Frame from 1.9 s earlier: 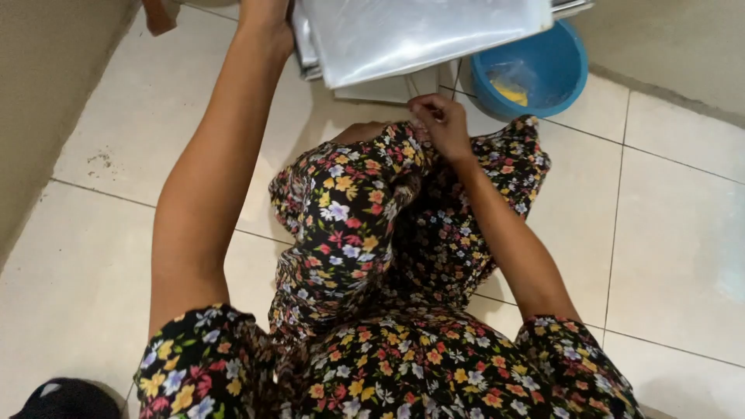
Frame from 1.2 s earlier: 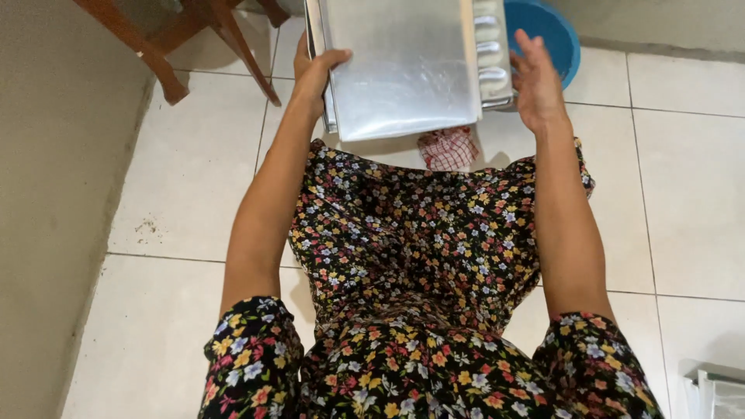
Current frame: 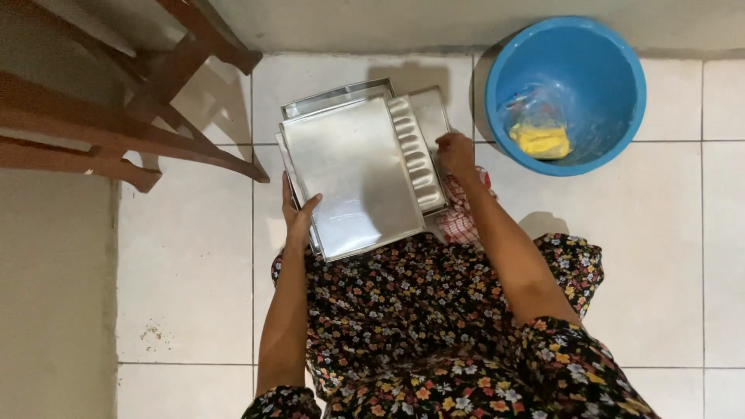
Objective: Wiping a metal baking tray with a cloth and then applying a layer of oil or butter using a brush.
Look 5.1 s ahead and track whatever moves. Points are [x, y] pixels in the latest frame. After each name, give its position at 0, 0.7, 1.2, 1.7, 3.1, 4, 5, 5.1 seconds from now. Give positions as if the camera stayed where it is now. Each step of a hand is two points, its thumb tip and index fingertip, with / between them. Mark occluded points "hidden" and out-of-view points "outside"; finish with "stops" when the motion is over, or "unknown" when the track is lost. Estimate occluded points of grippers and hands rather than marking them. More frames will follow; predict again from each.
flat metal baking tray: [352, 177] [378, 179] [373, 179] [352, 169] [419, 203] [390, 194] [390, 210] [396, 210]
stack of metal trays with a molded tray: [384, 161] [388, 169] [350, 173] stops
red and white checkered cloth: [463, 214] [463, 214] [463, 214] [463, 214] [415, 182] [387, 208] [421, 157] [422, 161]
small wooden-handled brush: hidden [444, 123] [438, 122] [523, 125] [487, 130] stops
left hand: [319, 194]/[281, 173] [345, 191]/[313, 167] [333, 183]/[316, 165] [319, 183]/[298, 167] [388, 208]/[367, 179] [344, 199]/[322, 173] [355, 212]/[330, 184] [358, 208]/[335, 181]
right hand: [440, 146]/[435, 138] [458, 149]/[456, 144] [447, 148]/[449, 141] [531, 145]/[530, 135] [400, 167]/[400, 136] [379, 197]/[369, 189] [421, 130]/[422, 126] [416, 137]/[419, 129]

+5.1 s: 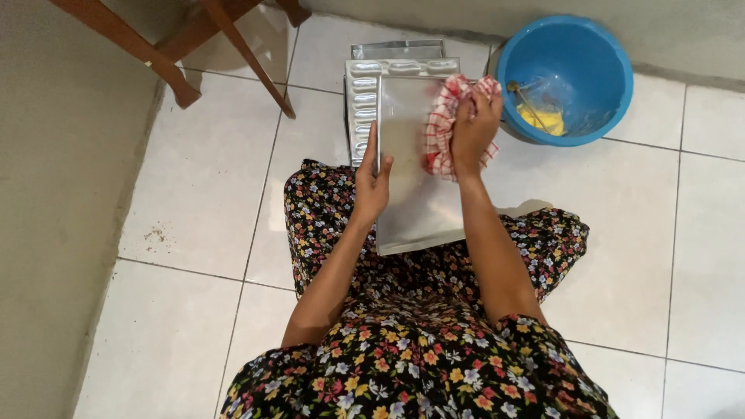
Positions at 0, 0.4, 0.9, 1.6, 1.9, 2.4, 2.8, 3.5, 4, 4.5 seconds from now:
flat metal baking tray: [426, 163] [425, 163] [423, 138] [405, 124] [433, 103] [400, 108] [417, 141] [436, 161] [431, 159] [431, 168]
red and white checkered cloth: [458, 125] [449, 126] [421, 127] [406, 194] [411, 171] [392, 191] [440, 150] [426, 137] [410, 139] [423, 146]
left hand: [390, 155]/[374, 122] [388, 151]/[372, 119] [376, 122]/[363, 92] [349, 104]/[339, 83] [357, 122]/[356, 89] [348, 117]/[330, 104] [349, 140]/[340, 129] [371, 145]/[365, 128] [369, 144]/[363, 133] [374, 145]/[368, 129]
right hand: [458, 99]/[462, 92] [446, 105]/[446, 92] [409, 117]/[406, 93] [387, 216]/[390, 200] [390, 179]/[391, 168] [367, 205]/[375, 186] [421, 139]/[432, 120] [403, 132]/[405, 112] [392, 146]/[391, 127] [396, 151]/[400, 123]

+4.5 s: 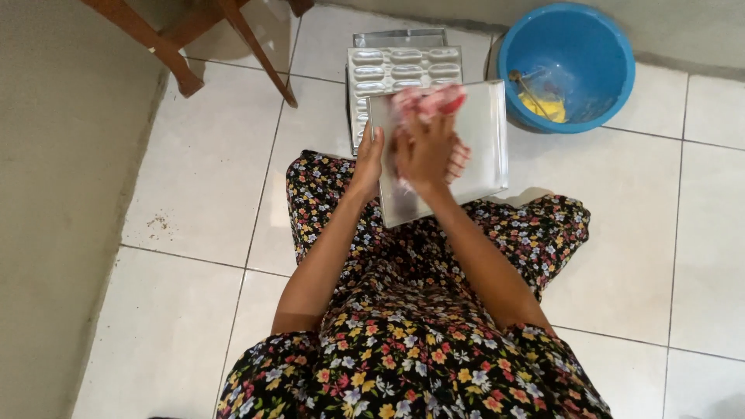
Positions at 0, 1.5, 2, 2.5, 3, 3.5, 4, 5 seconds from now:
flat metal baking tray: [438, 151] [397, 109] [428, 113] [435, 142] [450, 166] [441, 158] [450, 147] [459, 153]
red and white checkered cloth: [430, 130] [400, 182] [435, 162] [451, 164] [488, 116] [475, 111] [462, 97] [452, 94]
left hand: [382, 125]/[375, 112] [358, 124]/[366, 128] [391, 139]/[405, 142] [401, 143]/[374, 99] [416, 164]/[400, 124] [401, 153]/[383, 120] [407, 132]/[387, 98] [416, 132]/[401, 96]
right hand: [403, 136]/[408, 108] [382, 210]/[390, 185] [420, 150]/[427, 144] [459, 143]/[456, 132] [483, 110]/[491, 87] [453, 113]/[461, 91] [442, 102]/[445, 81] [424, 100]/[426, 91]

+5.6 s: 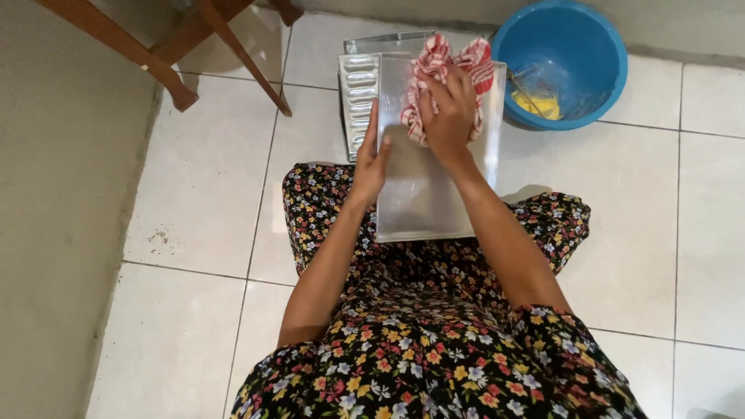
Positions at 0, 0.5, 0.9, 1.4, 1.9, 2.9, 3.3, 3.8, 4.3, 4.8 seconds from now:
flat metal baking tray: [438, 149] [434, 157] [401, 131] [380, 137] [383, 131] [375, 146] [408, 172] [421, 176] [418, 177] [429, 185]
red and white checkered cloth: [446, 86] [460, 95] [434, 155] [394, 188] [380, 171] [457, 209] hidden hidden hidden hidden
small wooden-handled brush: [525, 93] [525, 93] [525, 93] [525, 93] [525, 93] [529, 100] [540, 90] [393, 135] [387, 139] [390, 145]
left hand: [387, 135]/[372, 100] [386, 140]/[371, 106] [360, 124]/[339, 92] [333, 136]/[313, 109] [345, 135]/[322, 111] [326, 143]/[304, 124] [365, 164]/[343, 139] [385, 173]/[358, 140] [378, 176]/[349, 150] [383, 177]/[361, 152]
right hand: [420, 94]/[416, 82] [439, 102]/[440, 94] [430, 157]/[425, 148] [397, 204]/[390, 197] [382, 181]/[377, 176] [518, 120]/[518, 113] [551, 112]/[548, 105] [426, 178]/[414, 157] [420, 183]/[408, 160] [412, 174]/[409, 176]

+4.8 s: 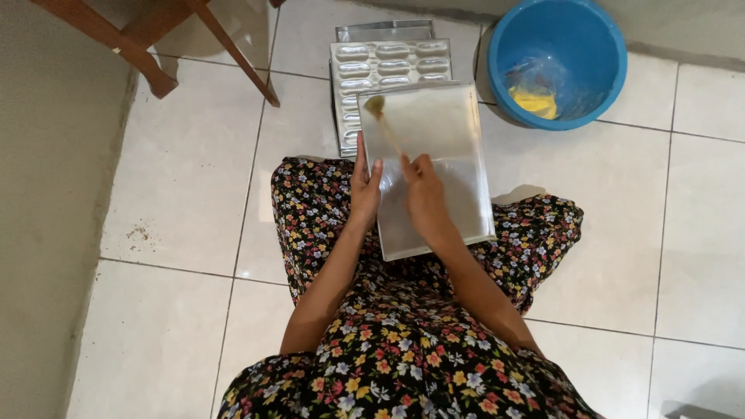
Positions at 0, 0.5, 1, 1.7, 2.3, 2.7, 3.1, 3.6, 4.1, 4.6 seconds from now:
flat metal baking tray: [426, 170] [423, 172] [423, 174] [416, 170] [414, 170] [410, 169] [406, 166] [402, 167] stops
small wooden-handled brush: [389, 129] [396, 130] [396, 135] [430, 137] [456, 126] [456, 123] [435, 139] [453, 149] [453, 157] [455, 162]
left hand: [380, 161]/[357, 134] [377, 160]/[357, 135] [376, 161]/[358, 136] [364, 160]/[348, 135] [365, 158]/[349, 133] [360, 160]/[344, 135] stops
right hand: [410, 159]/[407, 161] [415, 161]/[410, 163] [414, 161]/[409, 164] [442, 174]/[439, 169] [454, 168]/[451, 152] [455, 172]/[452, 151] [444, 183]/[441, 169] [456, 191]/[453, 174] [459, 200]/[454, 180] [459, 206]/[455, 184]

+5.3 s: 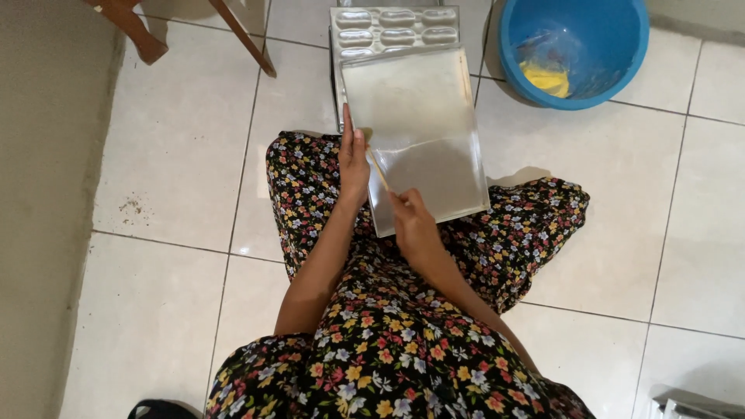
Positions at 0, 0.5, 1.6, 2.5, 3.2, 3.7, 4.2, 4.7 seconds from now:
flat metal baking tray: [414, 140] [412, 137] [402, 123] [423, 152] [412, 127] stops
small wooden-handled brush: [377, 165] [382, 165] [461, 133] [430, 168] [408, 157] [388, 165] [452, 160] [459, 147]
left hand: [358, 133]/[344, 108] [352, 129]/[339, 103] [354, 119]/[340, 97] [391, 203]/[375, 174] [385, 181]/[370, 154] stops
right hand: [404, 207]/[399, 188] [411, 206]/[403, 187] [469, 176]/[461, 157] [443, 201]/[440, 186] [427, 199]/[419, 176] [401, 178]/[408, 186] [464, 196]/[461, 176] [453, 180]/[457, 170]

